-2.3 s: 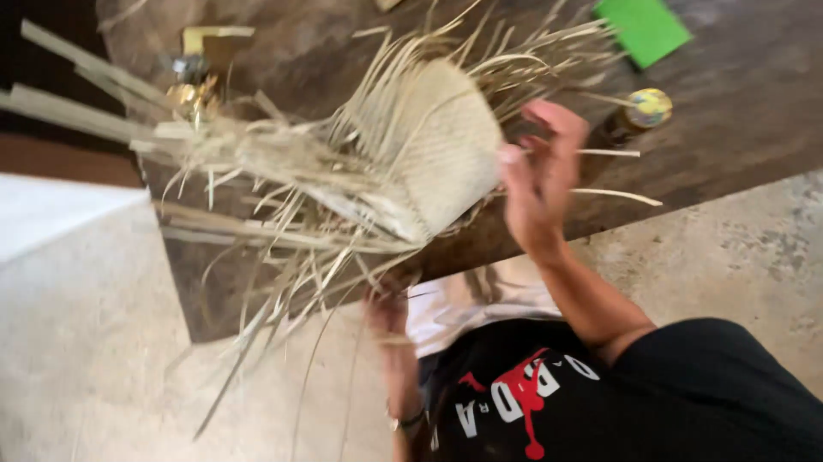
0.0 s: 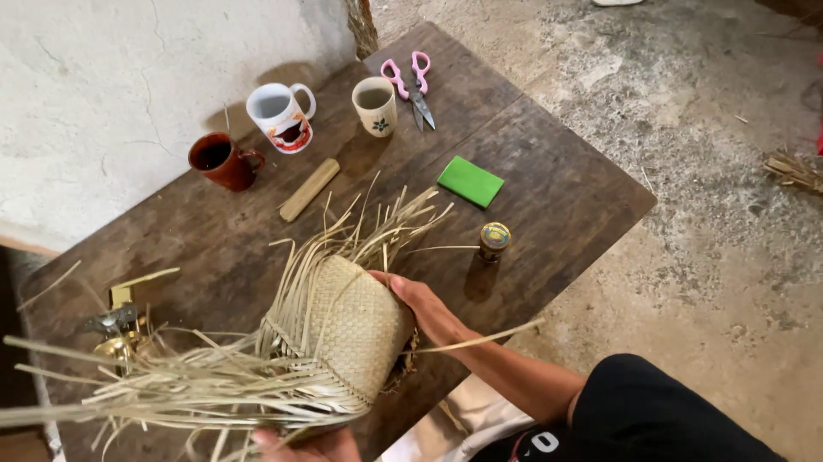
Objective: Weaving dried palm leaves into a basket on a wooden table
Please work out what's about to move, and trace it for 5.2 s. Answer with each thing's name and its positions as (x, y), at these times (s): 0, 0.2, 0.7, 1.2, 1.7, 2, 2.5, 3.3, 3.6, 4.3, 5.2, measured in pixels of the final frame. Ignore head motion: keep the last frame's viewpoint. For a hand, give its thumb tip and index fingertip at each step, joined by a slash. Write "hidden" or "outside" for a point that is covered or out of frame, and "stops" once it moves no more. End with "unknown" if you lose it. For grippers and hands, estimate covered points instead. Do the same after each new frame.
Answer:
partly woven palm leaf basket: (334, 331) (336, 327) (346, 316) (347, 319) (349, 312) (329, 325) (297, 352) (310, 356) (310, 351) (316, 348) (310, 345)
left hand: (253, 412)/(272, 385) (253, 408)/(261, 380) (287, 406)/(287, 392) (330, 397)/(329, 389) outside/(421, 452) (323, 393)/(281, 375) (311, 374)/(293, 374) (315, 391)/(307, 384) (325, 397)/(312, 374) (337, 319)/(336, 322) (323, 434)/(301, 415)
right hand: (392, 278)/(364, 273) (392, 283)/(370, 280) (407, 306)/(380, 263) (386, 299)/(362, 281) (388, 269)/(366, 255) (364, 216)/(352, 236) (362, 234)/(354, 238) (361, 391)/(337, 368) (365, 364)/(351, 337) (372, 363)/(368, 347) (335, 394)/(339, 384)

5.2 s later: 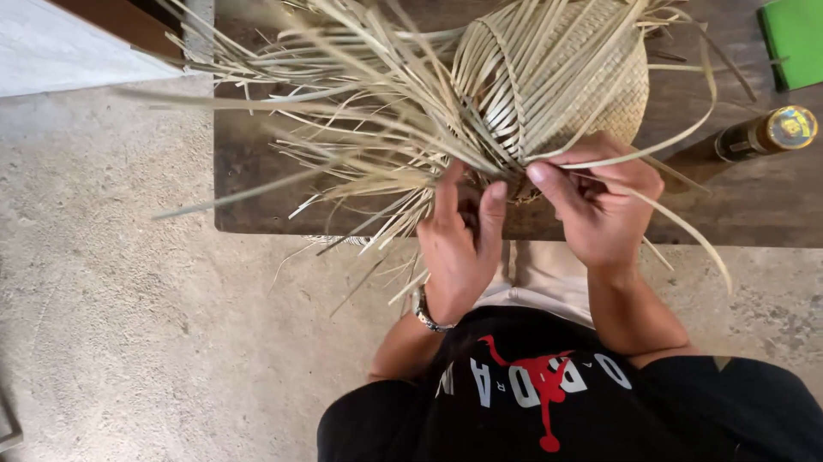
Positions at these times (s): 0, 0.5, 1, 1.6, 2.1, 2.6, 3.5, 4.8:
partly woven palm leaf basket: (550, 90) (547, 87) (548, 87) (555, 94) (555, 81) (558, 45) (554, 74) (551, 70)
left hand: (499, 191)/(473, 159) (514, 178)/(485, 135) (522, 173)/(512, 167) (489, 153)/(427, 146) (516, 176)/(531, 157) (509, 161)/(525, 139) (519, 156)/(525, 156) (512, 148)/(499, 166)
right hand: (532, 163)/(543, 157) (530, 167)/(534, 162) (530, 163)/(532, 159) (533, 162)/(542, 164) (537, 158)/(543, 151) (535, 150)/(540, 141) (560, 159)/(551, 150) (544, 151)/(550, 155)

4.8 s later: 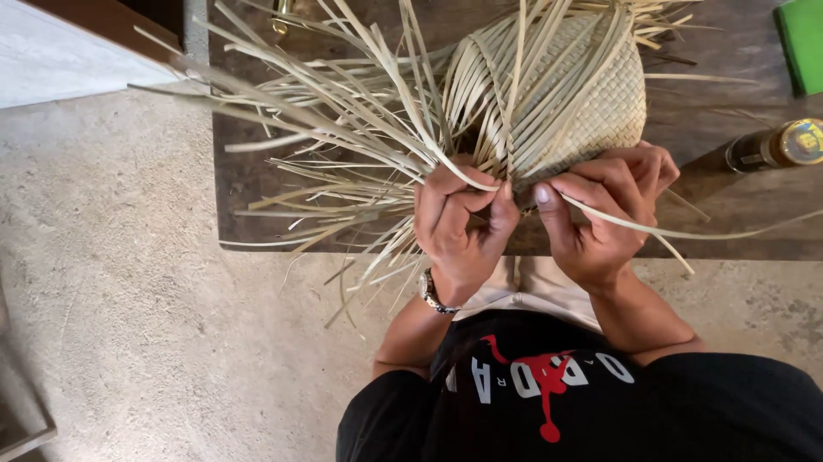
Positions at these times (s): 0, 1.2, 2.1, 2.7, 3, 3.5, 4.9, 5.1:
left hand: (506, 183)/(493, 200) (517, 185)/(517, 178) (515, 183)/(504, 178) (512, 178)/(490, 202) (504, 181)/(509, 184) (496, 176)/(517, 176) (513, 174)/(504, 180) (508, 169)/(496, 184)
right hand: (540, 185)/(547, 187) (543, 177)/(522, 187) (539, 202)/(548, 200) (551, 170)/(571, 160) (555, 176)/(567, 113) (559, 168)/(541, 181) (538, 164)/(550, 181) (537, 161)/(556, 181)

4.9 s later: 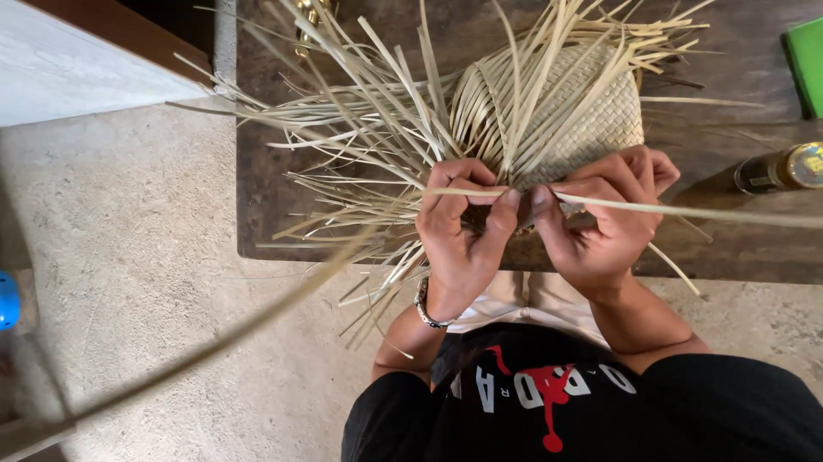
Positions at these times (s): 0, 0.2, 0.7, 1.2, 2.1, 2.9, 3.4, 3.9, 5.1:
partly woven palm leaf basket: (548, 122) (548, 122) (545, 134) (547, 138) (546, 135) (543, 137) (544, 139) (544, 136) (561, 139)
left hand: (510, 192)/(502, 197) (506, 187)/(494, 201) (497, 192)/(507, 185) (510, 184)/(521, 177) (524, 194)/(519, 182) (503, 182)/(460, 200) (503, 182)/(506, 173) (498, 183)/(522, 170) (514, 174)/(515, 167)
right hand: (534, 183)/(547, 199) (535, 180)/(553, 199) (533, 163)/(551, 176) (562, 158)/(557, 170) (535, 200)/(535, 187) (554, 161)/(616, 102) (533, 164)/(543, 167) (556, 163)/(547, 183) (532, 168)/(549, 165)

